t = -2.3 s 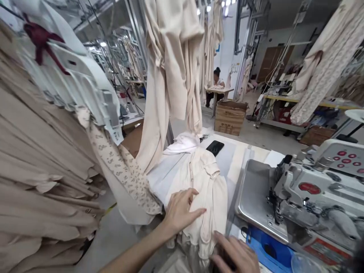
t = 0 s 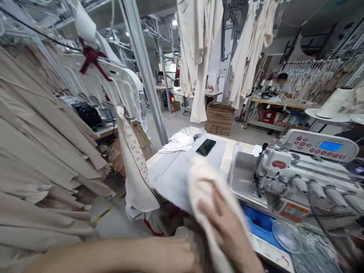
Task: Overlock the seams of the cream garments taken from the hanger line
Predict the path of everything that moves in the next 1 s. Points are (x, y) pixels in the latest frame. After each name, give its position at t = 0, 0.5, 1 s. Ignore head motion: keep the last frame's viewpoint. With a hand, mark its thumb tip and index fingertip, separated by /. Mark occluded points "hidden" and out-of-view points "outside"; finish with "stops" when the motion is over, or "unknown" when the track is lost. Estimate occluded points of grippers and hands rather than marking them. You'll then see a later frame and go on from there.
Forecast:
cream garment: (209, 205) (194, 200) (203, 201)
right hand: (206, 220)/(208, 213) (204, 224)/(197, 218) (204, 195)/(199, 197)

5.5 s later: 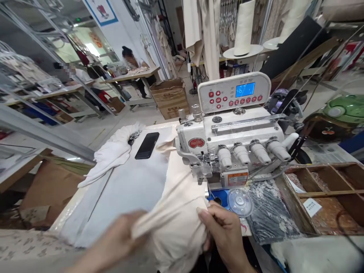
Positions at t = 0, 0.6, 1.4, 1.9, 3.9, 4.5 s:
cream garment: (177, 212) (172, 204) (171, 214) (125, 212) (146, 214) (153, 209)
left hand: (149, 222)/(152, 225) (188, 208)/(198, 203) (165, 176)/(172, 162) (92, 157)/(85, 138) (187, 196)/(198, 196) (186, 166)/(193, 169)
right hand: (197, 212)/(203, 235) (207, 211)/(199, 221) (197, 209)/(192, 217) (197, 218)/(199, 241) (187, 230)/(186, 221) (194, 210)/(203, 235)

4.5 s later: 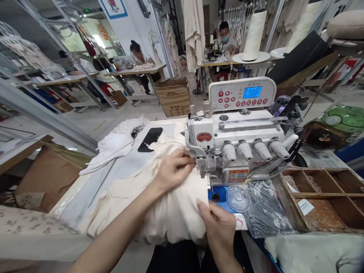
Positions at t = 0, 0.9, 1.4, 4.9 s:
cream garment: (159, 196) (158, 207) (159, 234) (145, 178)
left hand: (191, 159)/(197, 162) (192, 265)/outside outside (185, 172)/(194, 165)
right hand: (197, 200)/(204, 222) outside outside (194, 202)/(190, 195)

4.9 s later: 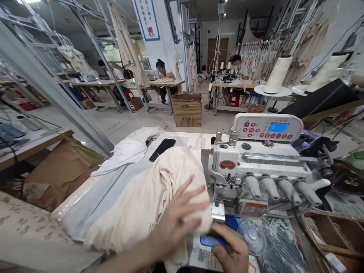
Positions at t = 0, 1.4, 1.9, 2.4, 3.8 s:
cream garment: (159, 199) (159, 197) (142, 209) (145, 216) hidden
left hand: (200, 199)/(209, 192) (208, 154)/(214, 148) (198, 214)/(199, 205) (217, 214)/(214, 214) unknown

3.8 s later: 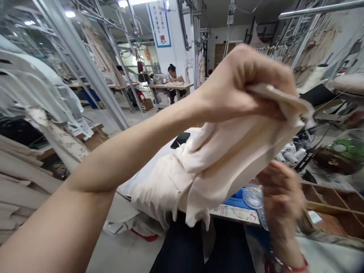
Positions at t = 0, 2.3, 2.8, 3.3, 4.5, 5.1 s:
cream garment: (199, 167) (175, 167) (174, 173) (167, 180) (181, 176) (182, 177)
left hand: (289, 106)/(287, 109) (213, 177)/(226, 170) (177, 188)/(175, 196) (183, 181)/(192, 185) (215, 160)/(212, 161) (219, 166)/(219, 169)

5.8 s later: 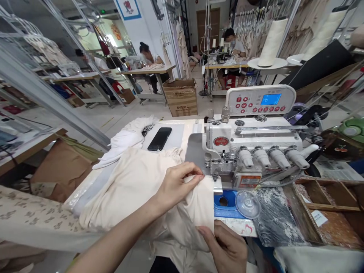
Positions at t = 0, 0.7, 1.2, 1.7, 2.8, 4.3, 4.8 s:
cream garment: (149, 193) (161, 198) (152, 199) (142, 201) (148, 201) (155, 194) (160, 191)
small white label: hidden hidden hidden (181, 213) (199, 231) (215, 181) (217, 180)
left hand: (201, 173)/(201, 176) (197, 146)/(200, 146) outside/(14, 176) (168, 223)/(179, 224) (188, 236)/(200, 230) (209, 176)/(207, 175) (204, 181)/(214, 178)
right hand: (203, 223)/(215, 251) (213, 202)/(210, 212) unknown

